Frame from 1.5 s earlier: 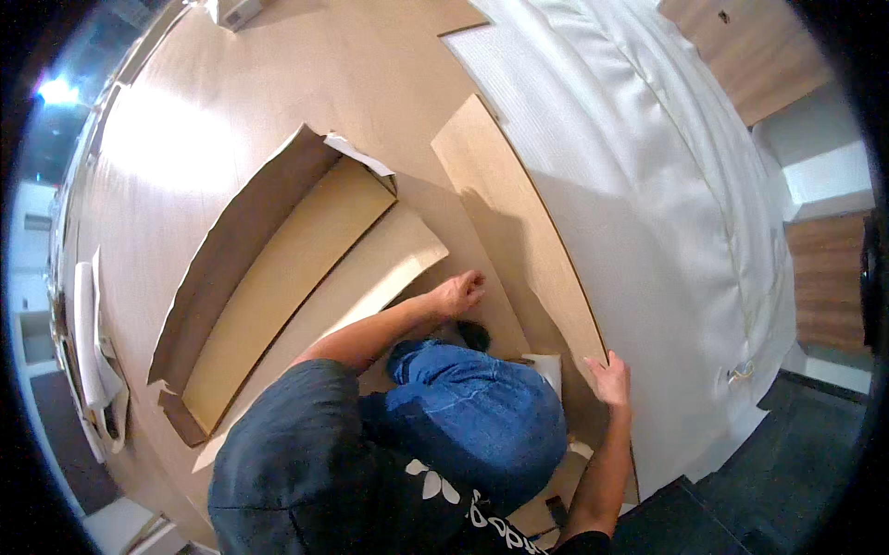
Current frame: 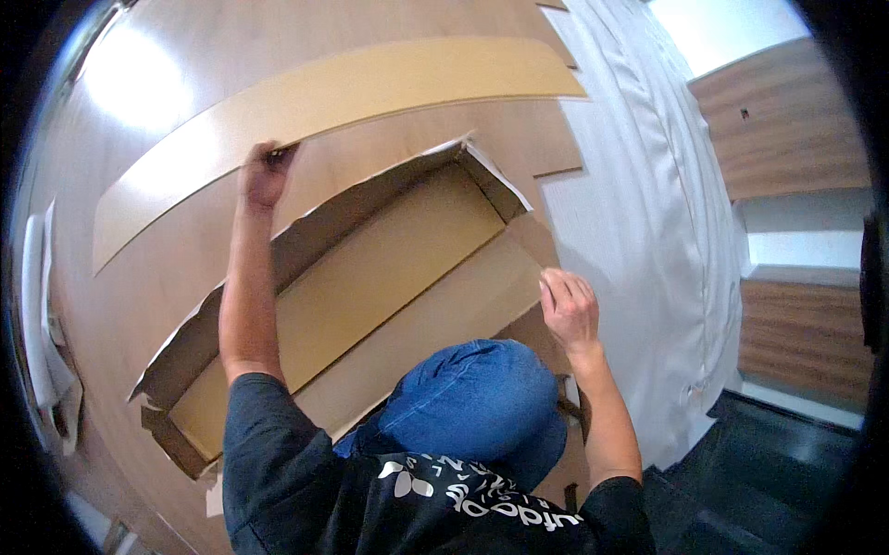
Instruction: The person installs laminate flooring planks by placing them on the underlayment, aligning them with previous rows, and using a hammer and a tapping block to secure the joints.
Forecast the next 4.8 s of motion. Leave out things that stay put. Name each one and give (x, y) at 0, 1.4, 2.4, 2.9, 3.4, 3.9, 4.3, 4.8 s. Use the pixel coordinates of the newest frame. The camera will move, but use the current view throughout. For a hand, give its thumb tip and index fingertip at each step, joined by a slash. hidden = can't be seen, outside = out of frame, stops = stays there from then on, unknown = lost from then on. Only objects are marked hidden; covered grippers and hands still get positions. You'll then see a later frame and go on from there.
light oak laminate plank: (313, 97) (268, 132) stops
light oak laminate plank: (347, 291) (365, 293) (428, 322) (480, 305) (544, 314) (579, 344) (619, 395) (659, 420)
left hand: (270, 143)/(276, 138) (342, 301)/(325, 269) (315, 366)/(316, 355) (565, 297)/(579, 290) (457, 223)/(451, 215) (543, 243)/(535, 226) (655, 287)/(639, 279) (739, 240)/(718, 246)
right hand: (545, 284)/(547, 275) (482, 237)/(501, 223) (630, 222)/(643, 217) (597, 336)/(627, 333) (623, 441)/(621, 447) (597, 476)/(592, 482) (594, 500)/(583, 503) (598, 508)/(583, 514)

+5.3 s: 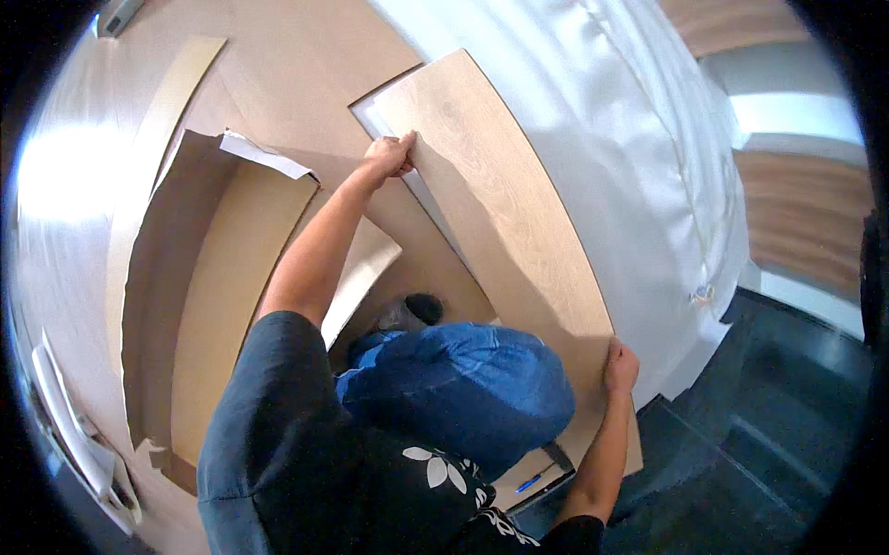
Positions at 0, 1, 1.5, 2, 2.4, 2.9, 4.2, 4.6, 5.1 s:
light oak laminate plank: (521, 243) (494, 246) (515, 255) (535, 264) (500, 254) (508, 272) (451, 237) (468, 256) (477, 246)
white tapping block: (510, 344) (510, 344) (510, 344) (510, 344) (478, 369) (438, 365) (438, 365) (437, 368) (436, 372)
left hand: (414, 131)/(409, 160) (521, 176)/(511, 165) (521, 180)/(505, 171) (508, 284)/(521, 279) (472, 340)/(489, 341) (506, 176)/(497, 165) (497, 178)/(488, 170) (506, 195)/(491, 188) (480, 154)/(465, 149)
right hand: (615, 339)/(616, 352) (579, 301)/(583, 312) (572, 286)/(574, 300) (583, 280)/(594, 283) (565, 281)/(568, 297) (556, 284)/(561, 299) (579, 327)/(581, 331) (582, 338)/(578, 345) (574, 343)/(574, 345)

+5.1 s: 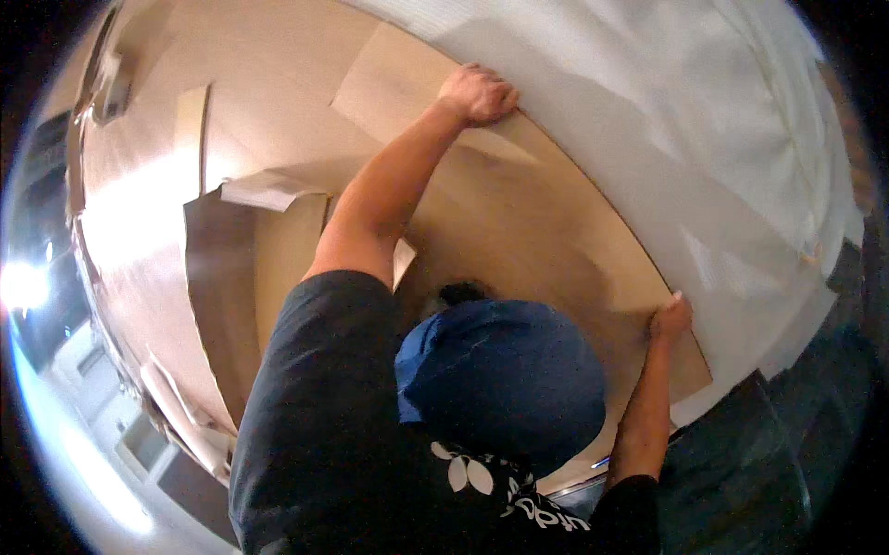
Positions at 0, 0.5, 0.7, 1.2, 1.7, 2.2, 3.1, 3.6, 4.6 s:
white tapping block: (538, 329) (539, 334) (555, 333) (581, 297) (605, 151) (607, 160) (616, 171) (640, 200) (626, 176)
claw hammer with wooden handle: hidden (544, 360) (555, 371) (576, 366) (572, 296) (711, 152) (685, 150) (695, 184) (582, 410)
left hand: (511, 98)/(495, 95) (532, 304)/(557, 284) (540, 332)/(572, 323) (561, 286)/(593, 271) (556, 149)/(607, 108) (588, 147)/(607, 114) (605, 163)/(615, 126) (623, 196)/(634, 163) (575, 159)/(622, 121)
right hand: (673, 295)/(675, 295) (543, 364)/(553, 347) (546, 364)/(548, 357) (555, 352)/(561, 341) (584, 323)/(597, 307) (718, 191)/(733, 186) (718, 193)/(721, 172) (727, 214)/(724, 203) (569, 421)/(565, 419)

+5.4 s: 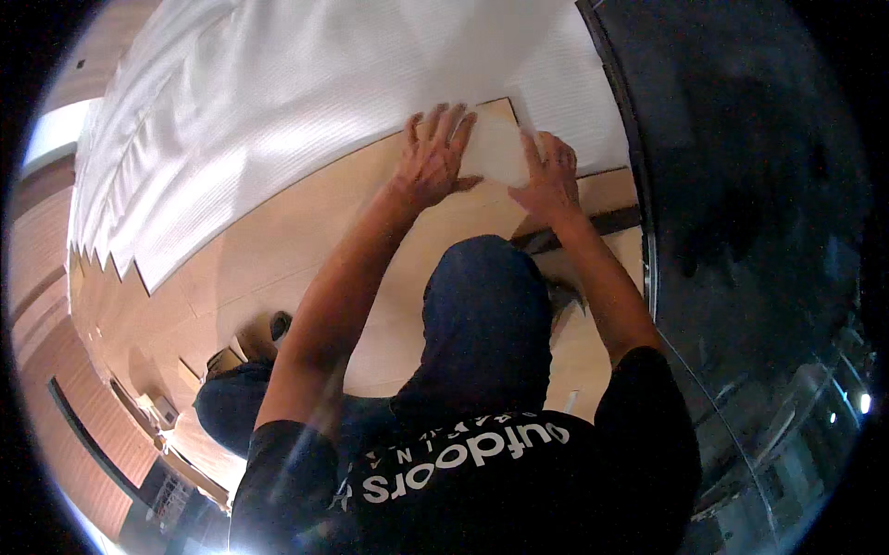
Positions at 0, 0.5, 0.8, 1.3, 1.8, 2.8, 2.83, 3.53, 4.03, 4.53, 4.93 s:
white tapping block: (493, 146) (538, 130) (551, 131) (537, 127) stops
claw hammer with wooden handle: (561, 305) (561, 305) (561, 305) (561, 305) (561, 305) (561, 305) (561, 305) (561, 305) (561, 305) (551, 299) (517, 202)
dark metal pull bar: (590, 228) (590, 228) (590, 228) (566, 228) (511, 147) (484, 145) (484, 145) (479, 149) (484, 144) (464, 151) (449, 157)
left hand: (473, 180)/(465, 121) (411, 238)/(394, 196) (443, 227)/(428, 201) (508, 251)/(492, 255) (444, 185)/(436, 188) (417, 175)/(412, 181) (416, 175)/(411, 181) (419, 183)/(408, 195) (403, 170)/(393, 175) (552, 133)/(562, 129) (561, 141)/(570, 139)
right hand: (510, 184)/(527, 133) (519, 151)/(560, 131) (529, 155)/(563, 137) (602, 204)/(641, 221) (558, 116)/(602, 127) (524, 90)/(536, 86) (524, 90)/(536, 84) (517, 98)/(532, 92) (560, 185)/(579, 174) (536, 305)/(543, 304) (487, 212)/(487, 206)

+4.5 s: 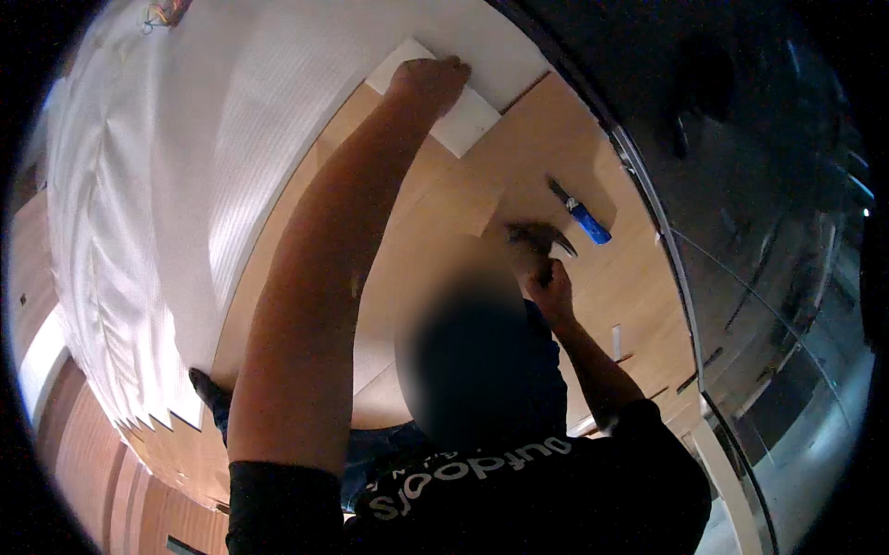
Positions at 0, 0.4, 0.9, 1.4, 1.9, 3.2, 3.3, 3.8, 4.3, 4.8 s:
white tapping block: (438, 104) (438, 104) (438, 104) (438, 104) (438, 104) (438, 104) (438, 104) (418, 90) (435, 59) (397, 105)
claw hammer with wooden handle: (542, 264) (445, 191) (373, 170) (376, 228) (396, 217) (531, 252) (526, 253) (484, 219) hidden hidden
dark metal pull bar: (359, 169) (352, 181) (378, 168) (410, 139) (408, 134) (381, 151) (383, 160) (345, 251) outside outside
long open cardboard box: (282, 519) (282, 519) (282, 519) (282, 519) (282, 519) (282, 519) (282, 519) (282, 519) outside (375, 523)
left hand: (450, 86)/(460, 74) (465, 89)/(475, 80) (466, 97)/(469, 86) (494, 78)/(489, 64) (496, 62)/(488, 45) (418, 135)/(409, 120) (422, 145)/(404, 119) (379, 237)/(350, 225) (327, 503)/(319, 505) (348, 456)/(343, 457)
right hand: (530, 273)/(537, 266) (426, 212)/(423, 204) (398, 218)/(400, 214) (396, 223)/(401, 218) (388, 200)/(393, 198) (511, 252)/(522, 248) (513, 251)/(529, 236) (426, 132)/(446, 76) (432, 89)/(457, 42) (408, 133)/(417, 72)

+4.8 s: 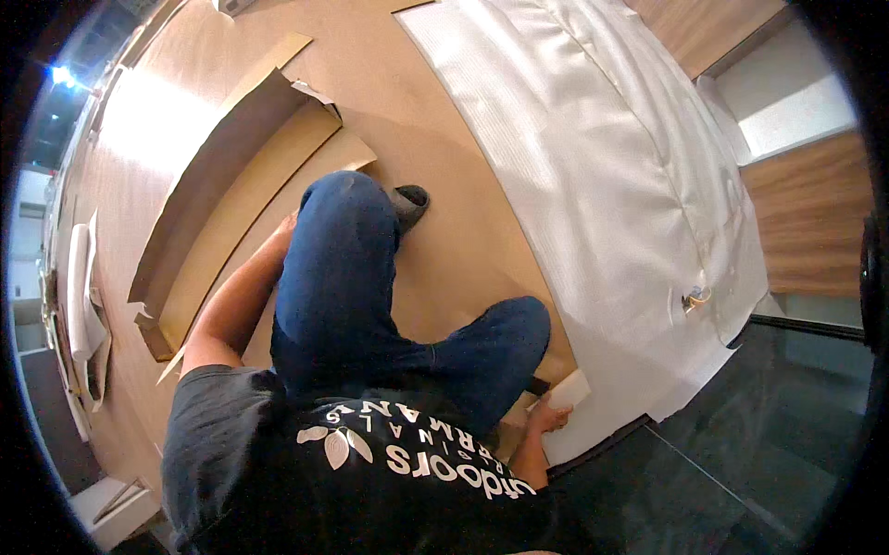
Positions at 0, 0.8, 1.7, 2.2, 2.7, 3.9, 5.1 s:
light oak laminate plank: (236, 208) (236, 208) (264, 175) (282, 157) (342, 162) (408, 81) (479, 95)
white tapping block: (565, 394) (499, 210) (468, 185) stops
long open cardboard box: (236, 215) (265, 165) (265, 138) stops
left hand: (327, 223)/(321, 209) (329, 180)/(330, 176) (343, 125)/(346, 112) (364, 98)/(356, 105) (285, 164)/(271, 175) (292, 5)/outside (421, 91)/(415, 79)
right hand: (549, 392)/(576, 408) (506, 247)/(520, 210) (529, 273)/(552, 271) (348, 128)/(353, 127) (402, 77)/(403, 81) (539, 151)/(551, 153) (550, 129)/(560, 149)

